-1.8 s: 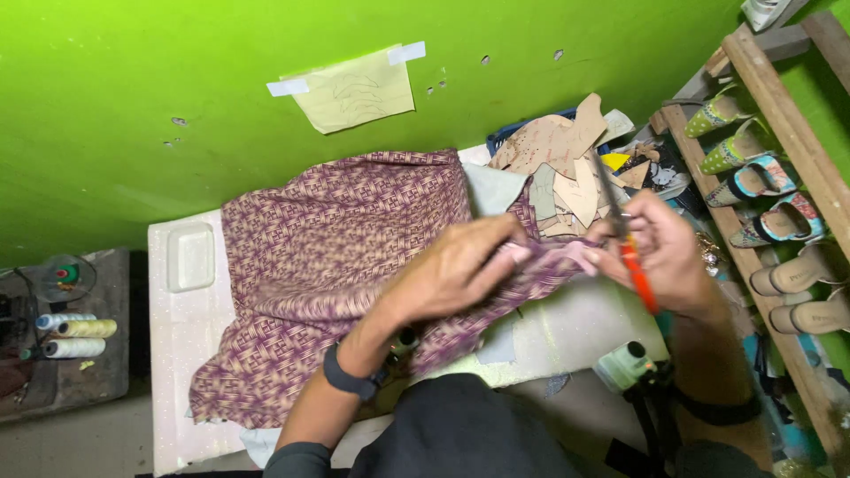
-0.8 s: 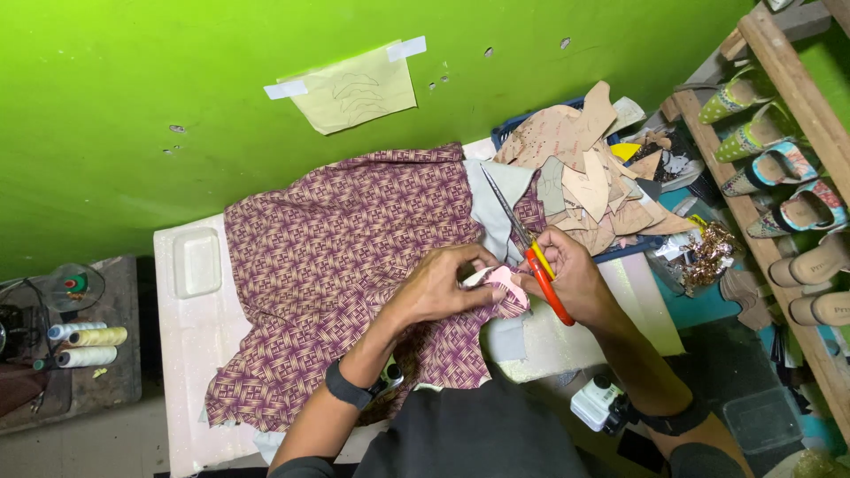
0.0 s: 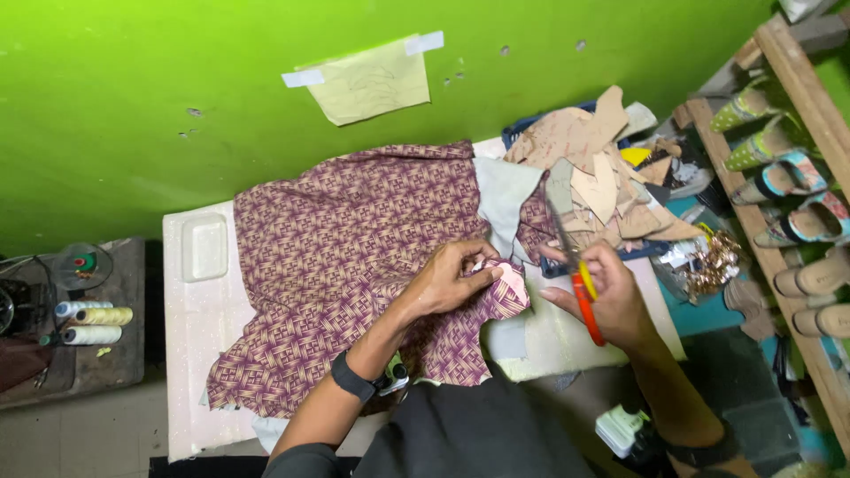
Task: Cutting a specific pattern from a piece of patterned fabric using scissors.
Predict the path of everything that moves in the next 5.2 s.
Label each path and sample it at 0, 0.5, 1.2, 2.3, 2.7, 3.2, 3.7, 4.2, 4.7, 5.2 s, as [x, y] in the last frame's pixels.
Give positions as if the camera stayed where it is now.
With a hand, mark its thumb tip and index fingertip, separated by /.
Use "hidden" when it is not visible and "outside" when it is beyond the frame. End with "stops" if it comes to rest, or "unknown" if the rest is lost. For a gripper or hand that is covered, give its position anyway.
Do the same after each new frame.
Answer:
orange and yellow handled scissors: [574, 263] [530, 254] [567, 311] [552, 310] [540, 304] [537, 301] [532, 302] stops
small pale pink pattern template: [506, 275] [505, 278] [481, 259] [487, 271] [490, 270] [492, 275] stops
left hand: [498, 271]/[493, 267] [498, 282]/[493, 273] [470, 260]/[468, 256] [479, 272]/[477, 265] [481, 273]/[476, 265] [483, 276]/[479, 268] stops
right hand: [546, 293]/[572, 272] [515, 285]/[535, 265] [571, 341]/[575, 326] [558, 334]/[569, 333] [544, 332]/[552, 318] [539, 330]/[547, 313] [531, 331]/[540, 309] [528, 332]/[538, 305] stops

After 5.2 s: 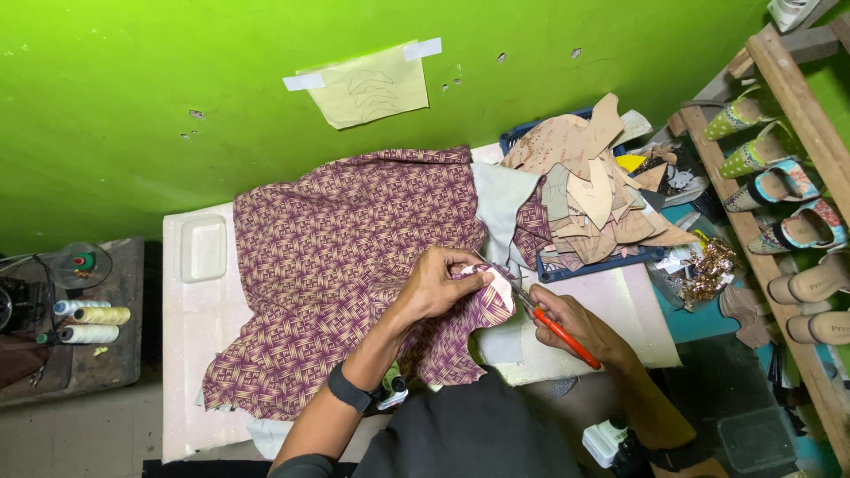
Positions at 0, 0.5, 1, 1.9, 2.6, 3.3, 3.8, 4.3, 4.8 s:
orange and yellow handled scissors: [531, 308] [527, 302] [525, 302] [529, 304] [523, 267] [522, 254] [513, 244] [492, 260] [512, 268]
purple patterned fabric: [360, 267] [358, 266] [358, 268] [358, 269] [355, 270] [348, 270] [339, 273] stops
small pale pink pattern template: [498, 281] [499, 277] [498, 276] [495, 276] [492, 287] [487, 289] [475, 273] [448, 282] [466, 292]
left hand: [491, 279]/[487, 272] [491, 277]/[486, 267] [489, 273]/[486, 265] [486, 275]/[481, 265] [485, 286]/[481, 278] [469, 281]/[471, 273] [480, 349]/[488, 343] [441, 294]/[449, 291] [459, 306]/[458, 302]
right hand: [526, 333]/[536, 314] [525, 323]/[527, 312] [521, 316]/[527, 312] [524, 323]/[546, 317] [503, 293]/[523, 270] [500, 289]/[517, 270] [483, 276]/[502, 263] [462, 285]/[484, 278] [477, 298]/[495, 285]

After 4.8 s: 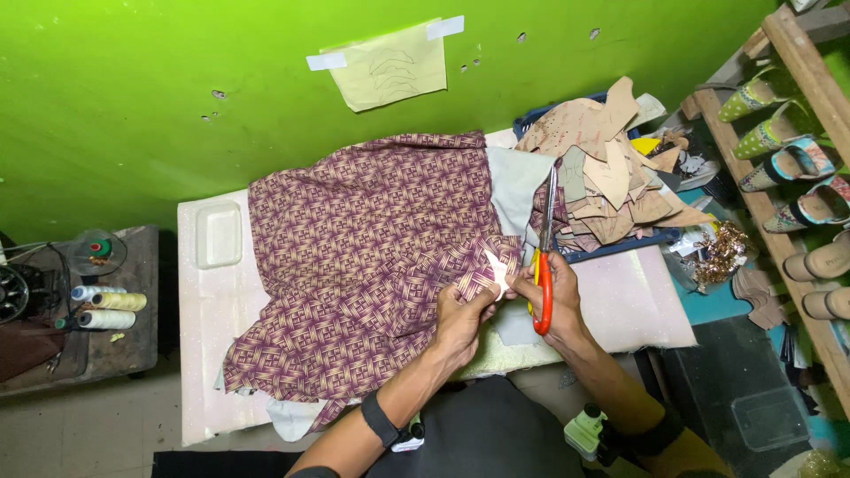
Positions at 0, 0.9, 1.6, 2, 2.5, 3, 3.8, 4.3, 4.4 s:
orange and yellow handled scissors: [545, 247] [566, 247] [573, 247] [569, 251] [579, 300] [546, 303] [537, 297] stops
purple patterned fabric: [372, 259] [392, 256] [401, 257] [401, 257] [398, 259] [392, 261] stops
small pale pink pattern template: [498, 271] [522, 281] [536, 285] [537, 286] [512, 265] [515, 259] stops
left hand: [493, 285]/[491, 281] [522, 291]/[521, 290] [537, 298]/[515, 286] [537, 297]/[515, 284] [518, 275]/[504, 267] [518, 267]/[489, 267] stops
right hand: [509, 277]/[526, 265] [534, 279]/[553, 264] [543, 280]/[564, 268] [541, 280]/[566, 270] [568, 311]/[580, 316] [545, 316]/[543, 332] [535, 307]/[530, 324] stops

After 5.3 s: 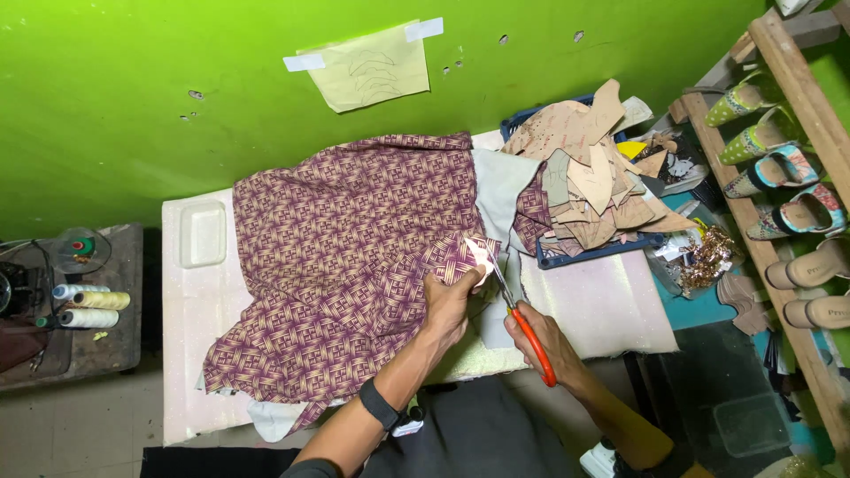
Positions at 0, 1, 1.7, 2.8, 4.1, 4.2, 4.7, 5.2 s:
orange and yellow handled scissors: [513, 305] [523, 314] [525, 317] [519, 318] [529, 323] [532, 332] [520, 317] [519, 312]
small pale pink pattern template: [481, 259] [485, 269] [488, 275] [488, 283] [473, 273] stops
left hand: [481, 269]/[472, 267] [483, 276]/[454, 271] [485, 282]/[456, 272] [486, 284]/[467, 287] [475, 277]/[470, 276] [475, 276]/[469, 274] [475, 277]/[471, 287] [479, 279]/[470, 277]
right hand: [507, 316]/[516, 332] [521, 323]/[534, 340] [523, 329]/[537, 339] [519, 333]/[528, 342] [530, 340]/[537, 349] [531, 349]/[542, 355] [517, 342]/[535, 340] [518, 337]/[533, 335]

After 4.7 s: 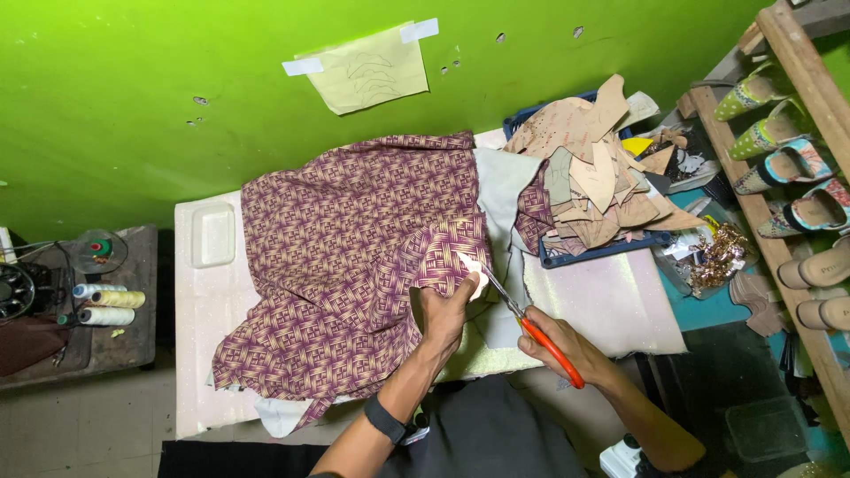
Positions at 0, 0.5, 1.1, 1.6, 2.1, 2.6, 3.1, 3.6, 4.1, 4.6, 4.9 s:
orange and yellow handled scissors: [519, 315] [518, 309] [515, 307] [511, 303] [512, 303] [510, 301] stops
left hand: [474, 274]/[470, 284] [477, 276]/[469, 275] [480, 275]/[471, 274] [479, 274]/[464, 263] [480, 274]/[467, 263] [479, 273]/[462, 260] stops
right hand: [515, 339]/[534, 337] [516, 333]/[532, 332] [514, 334]/[524, 324] [510, 329]/[518, 321] [512, 333]/[518, 321] [510, 327]/[513, 323] [511, 326]/[514, 321] [508, 326]/[509, 319] [508, 326]/[494, 306] [518, 324]/[496, 318] [517, 322]/[493, 316]

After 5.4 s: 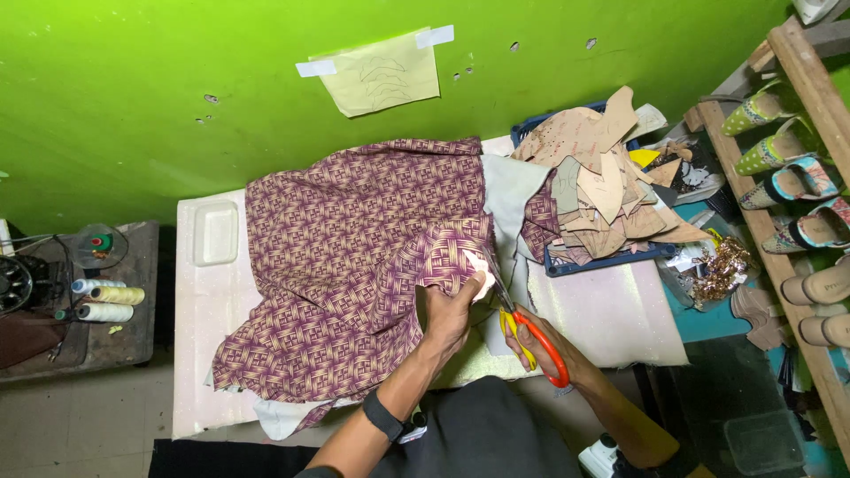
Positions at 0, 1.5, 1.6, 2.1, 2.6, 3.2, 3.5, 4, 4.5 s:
orange and yellow handled scissors: [513, 311] [526, 331] [520, 328] [509, 310] [510, 308] [510, 307] [510, 307] [515, 310] [519, 316]
small pale pink pattern template: [481, 270] [462, 265] [464, 265] [477, 270] [476, 268] [482, 267] [485, 267] [480, 270] [483, 274]
left hand: [481, 276]/[470, 260] [463, 272]/[460, 265] [465, 271]/[460, 260] [476, 275]/[463, 257] [475, 274]/[461, 254] [480, 273]/[471, 255] stops
right hand: [524, 328]/[506, 334] [533, 350]/[541, 357] [524, 346]/[533, 352] [512, 328]/[515, 339] [511, 325]/[513, 331] [510, 325]/[506, 328] [511, 324]/[504, 328] [518, 327]/[520, 338] [524, 330]/[527, 345]

